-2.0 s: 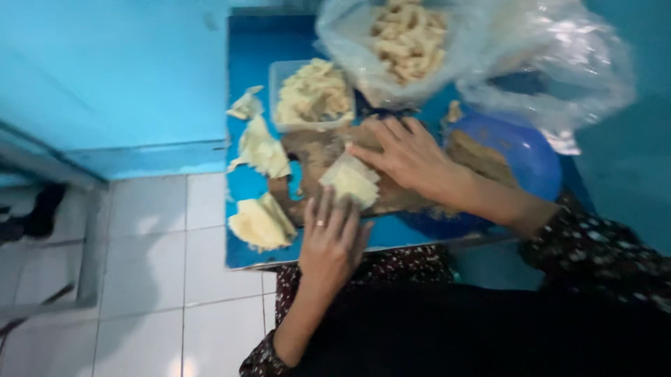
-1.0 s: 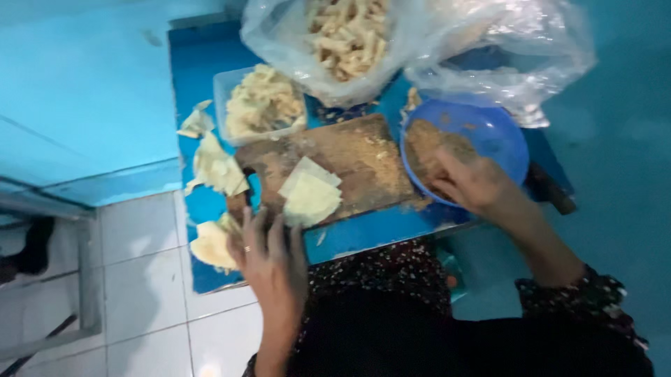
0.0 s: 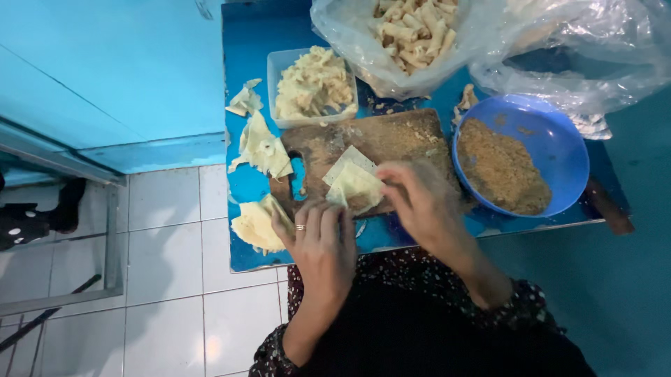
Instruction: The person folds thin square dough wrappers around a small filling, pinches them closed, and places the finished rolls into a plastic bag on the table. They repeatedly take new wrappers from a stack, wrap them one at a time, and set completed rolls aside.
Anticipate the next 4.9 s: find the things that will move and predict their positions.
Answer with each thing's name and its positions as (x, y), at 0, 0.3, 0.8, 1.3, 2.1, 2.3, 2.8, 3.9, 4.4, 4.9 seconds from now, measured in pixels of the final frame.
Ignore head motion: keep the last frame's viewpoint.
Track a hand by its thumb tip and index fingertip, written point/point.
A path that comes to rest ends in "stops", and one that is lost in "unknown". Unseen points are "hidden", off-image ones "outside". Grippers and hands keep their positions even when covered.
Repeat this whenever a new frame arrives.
thin square dough wrapper: (355, 188) (355, 188) (358, 188) (355, 183) (354, 184) (351, 181) (348, 181) (354, 176) (342, 164) (337, 141)
left hand: (346, 212)/(340, 209) (346, 207)/(343, 197) (348, 207)/(344, 201) (352, 210)/(348, 201) (341, 217)/(343, 197) (340, 200)/(340, 192) (338, 197)/(336, 190) (339, 189)/(341, 179) (336, 193)/(327, 186) (332, 188)/(322, 184)
right hand: (380, 191)/(379, 176) (392, 203)/(380, 190) (385, 194)/(387, 184) (372, 201)/(375, 190) (368, 226)/(360, 194) (361, 201)/(360, 189) (359, 190)/(356, 183) (360, 190)/(355, 176) (343, 153)/(352, 141) (342, 141)/(345, 127)

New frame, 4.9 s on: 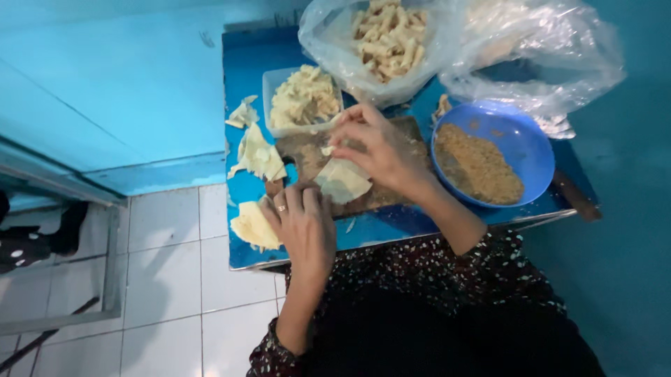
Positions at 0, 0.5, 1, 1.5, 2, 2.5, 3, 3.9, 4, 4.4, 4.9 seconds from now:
thin square dough wrapper: (344, 183) (344, 183) (360, 176) (358, 199) stops
left hand: (327, 196)/(317, 192) (325, 192)/(320, 188) (356, 154)/(347, 141) (337, 204)/(332, 196) (341, 213)/(337, 202) (348, 219)/(345, 200) (354, 219)/(347, 204) (346, 225)/(341, 216) (346, 224)/(343, 215) (350, 219)/(346, 207) (353, 235)/(351, 212)
right hand: (334, 150)/(336, 137) (459, 103)/(452, 85) (461, 195)/(460, 182) (412, 185)/(420, 167) (379, 205)/(374, 188) (385, 208)/(379, 201) (376, 209)/(376, 200) (373, 211)/(372, 202) (373, 211)/(372, 201) (372, 212)/(372, 202) (378, 210)/(377, 201)

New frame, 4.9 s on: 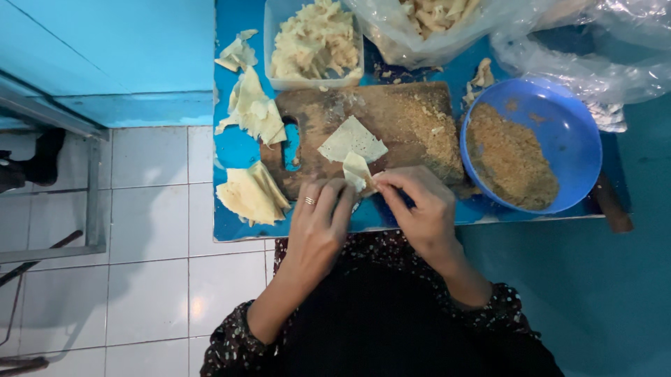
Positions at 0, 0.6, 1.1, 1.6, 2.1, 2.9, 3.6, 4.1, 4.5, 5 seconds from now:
thin square dough wrapper: (351, 140) (351, 140) (351, 140) (351, 140) (351, 140) (351, 140) (351, 140) (364, 135) (370, 161) (354, 160)
left hand: (350, 208)/(351, 184) (352, 180)/(345, 176) (346, 177)/(343, 170) (353, 181)/(345, 171) (352, 185)/(348, 174) (318, 145)/(310, 127) (312, 135)/(313, 118) (346, 106)/(343, 96) (340, 136)/(338, 127) (327, 161)/(323, 156)
right hand: (380, 184)/(381, 175) (367, 179)/(373, 172) (369, 177)/(366, 164) (372, 181)/(369, 171) (363, 188)/(370, 166) (358, 168)/(364, 158) (483, 108)/(482, 95) (467, 174)/(467, 162) (468, 160)/(477, 149) (354, 178)/(346, 168)

